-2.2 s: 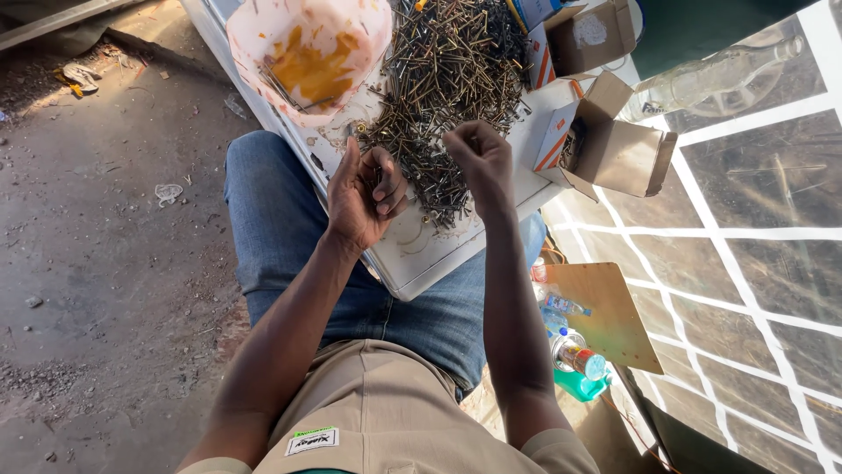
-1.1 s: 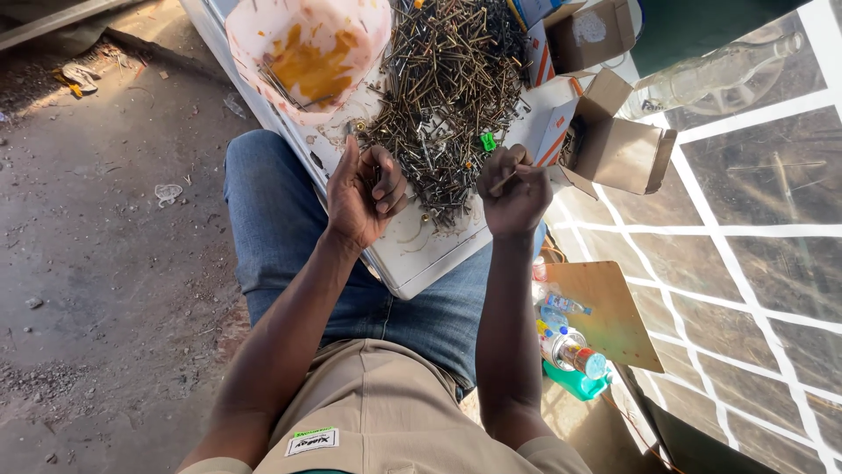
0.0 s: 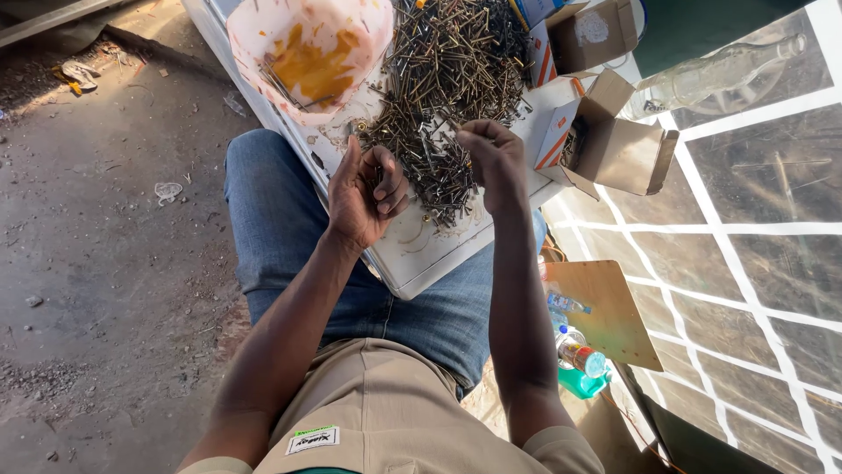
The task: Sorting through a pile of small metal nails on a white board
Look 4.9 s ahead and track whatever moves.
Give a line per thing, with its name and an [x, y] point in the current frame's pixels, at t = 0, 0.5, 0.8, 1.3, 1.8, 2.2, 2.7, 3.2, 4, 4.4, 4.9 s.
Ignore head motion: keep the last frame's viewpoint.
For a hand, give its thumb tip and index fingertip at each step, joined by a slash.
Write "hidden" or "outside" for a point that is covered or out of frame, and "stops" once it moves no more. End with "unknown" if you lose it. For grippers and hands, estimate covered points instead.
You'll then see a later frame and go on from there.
right hand: [450, 144]/[452, 141] [474, 143]/[473, 141] [483, 137]/[481, 136] [391, 143]/[409, 142] [420, 130]/[423, 129] [412, 133]/[421, 136] [458, 132]/[451, 131] [369, 148]/[377, 141] [432, 78]/[452, 47] [435, 74]/[465, 35] [454, 90]/[459, 68]

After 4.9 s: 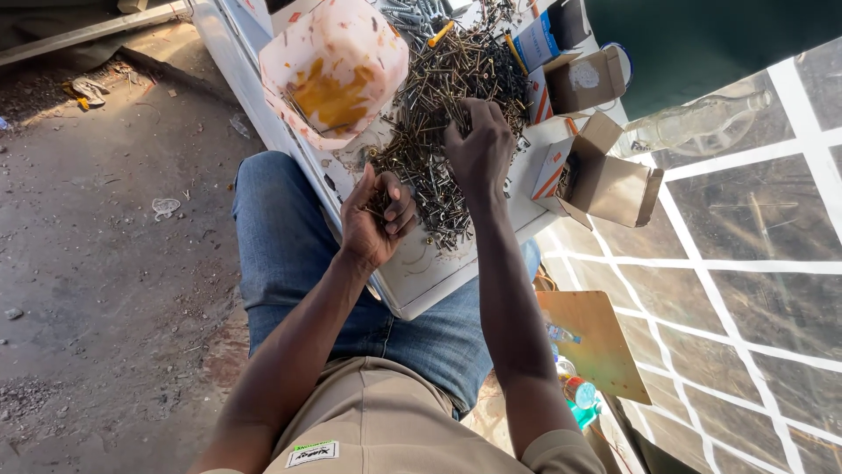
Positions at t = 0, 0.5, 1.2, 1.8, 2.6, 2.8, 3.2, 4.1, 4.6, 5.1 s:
left hand: [365, 166]/[396, 194] [367, 165]/[397, 194] [366, 164]/[398, 194] [363, 162]/[411, 155] [372, 163]/[401, 185] [370, 163]/[389, 199] [371, 165]/[393, 200] [371, 163]/[399, 197] stops
right hand: [458, 125]/[462, 106] [463, 172]/[462, 158] [504, 157]/[501, 156] [453, 177]/[454, 175] [457, 169]/[463, 157] [440, 188]/[451, 170] [437, 186]/[441, 184] [484, 173]/[475, 167] [458, 206]/[459, 200] [461, 171]/[459, 168]

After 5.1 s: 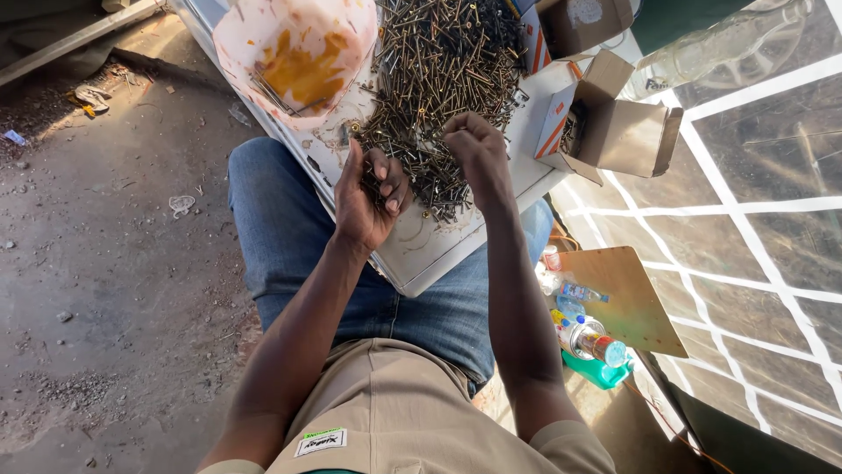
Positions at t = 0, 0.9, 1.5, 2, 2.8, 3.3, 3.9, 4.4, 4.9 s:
left hand: [349, 142]/[381, 175] [353, 141]/[384, 174] [352, 140]/[383, 173] [351, 142]/[384, 175] [351, 142]/[383, 175] [353, 141]/[384, 175] [354, 143]/[386, 178] [349, 147]/[388, 140] [372, 144]/[397, 143]
right hand: [447, 138]/[446, 135] [473, 150]/[469, 144] [463, 151]/[459, 149] [427, 166]/[420, 158] [428, 173]/[438, 172] [458, 162]/[456, 162] [434, 178]/[430, 175] [390, 175]/[395, 163] [369, 175]/[364, 129]

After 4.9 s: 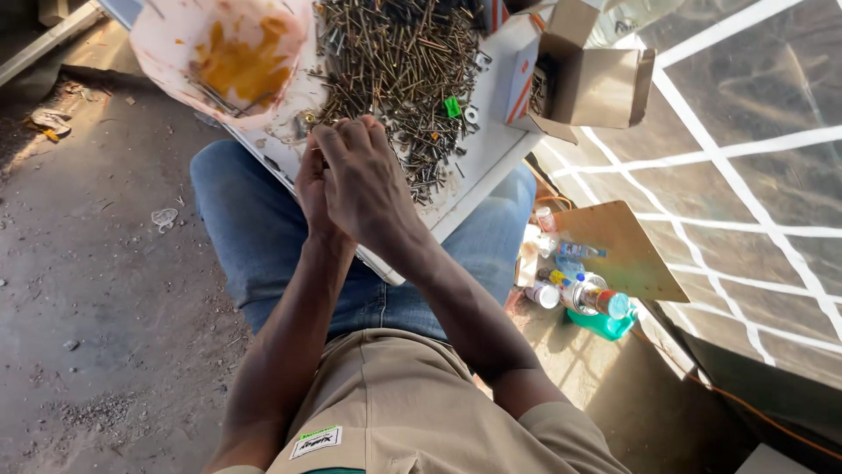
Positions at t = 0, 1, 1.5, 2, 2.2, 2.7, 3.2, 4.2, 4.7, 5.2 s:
left hand: [332, 139]/[358, 135] [307, 141]/[351, 150] stops
right hand: [331, 174]/[317, 126] [432, 134]/[437, 131] [429, 140]/[435, 133] [462, 122]/[457, 114] [434, 129]/[442, 120] [476, 120]/[467, 120] [429, 122]/[441, 125] [354, 164]/[361, 158] [349, 183]/[332, 167] [343, 185]/[341, 177]

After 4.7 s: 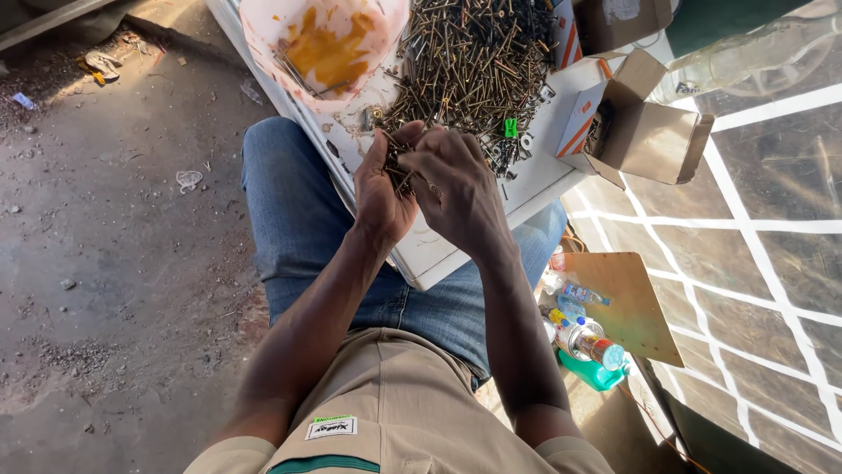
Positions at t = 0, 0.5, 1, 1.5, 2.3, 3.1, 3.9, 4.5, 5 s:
handful of short brass nails: [397, 166] [397, 162] [392, 169] [403, 181] [379, 161] hidden hidden hidden hidden
left hand: [378, 134]/[416, 124] [377, 135]/[417, 128] [373, 137]/[412, 137] [389, 135]/[416, 177] [364, 117]/[399, 153] outside unknown
right hand: [412, 178]/[402, 159] [406, 179]/[407, 171] [408, 176]/[408, 171] [405, 153]/[413, 144] [446, 173]/[446, 180] [460, 189]/[459, 197] [471, 191]/[469, 202] stops

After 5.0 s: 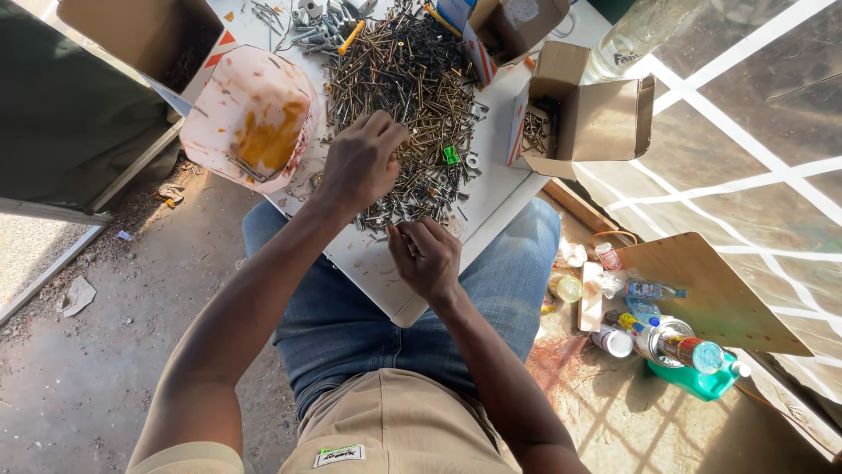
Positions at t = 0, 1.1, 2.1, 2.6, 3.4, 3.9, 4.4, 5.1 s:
small bunch of long nails: hidden hidden [347, 254] [330, 254] stops
left hand: [390, 155]/[402, 143] [356, 237]/[357, 235] [326, 223]/[357, 214] [303, 223]/[328, 235] [311, 226]/[334, 228] stops
right hand: [390, 224]/[396, 234] [386, 222]/[386, 207] [318, 243]/[309, 220] [373, 221]/[372, 207] [352, 213]/[355, 192] [377, 190]/[383, 191] [353, 186]/[377, 189] [365, 152]/[378, 164]

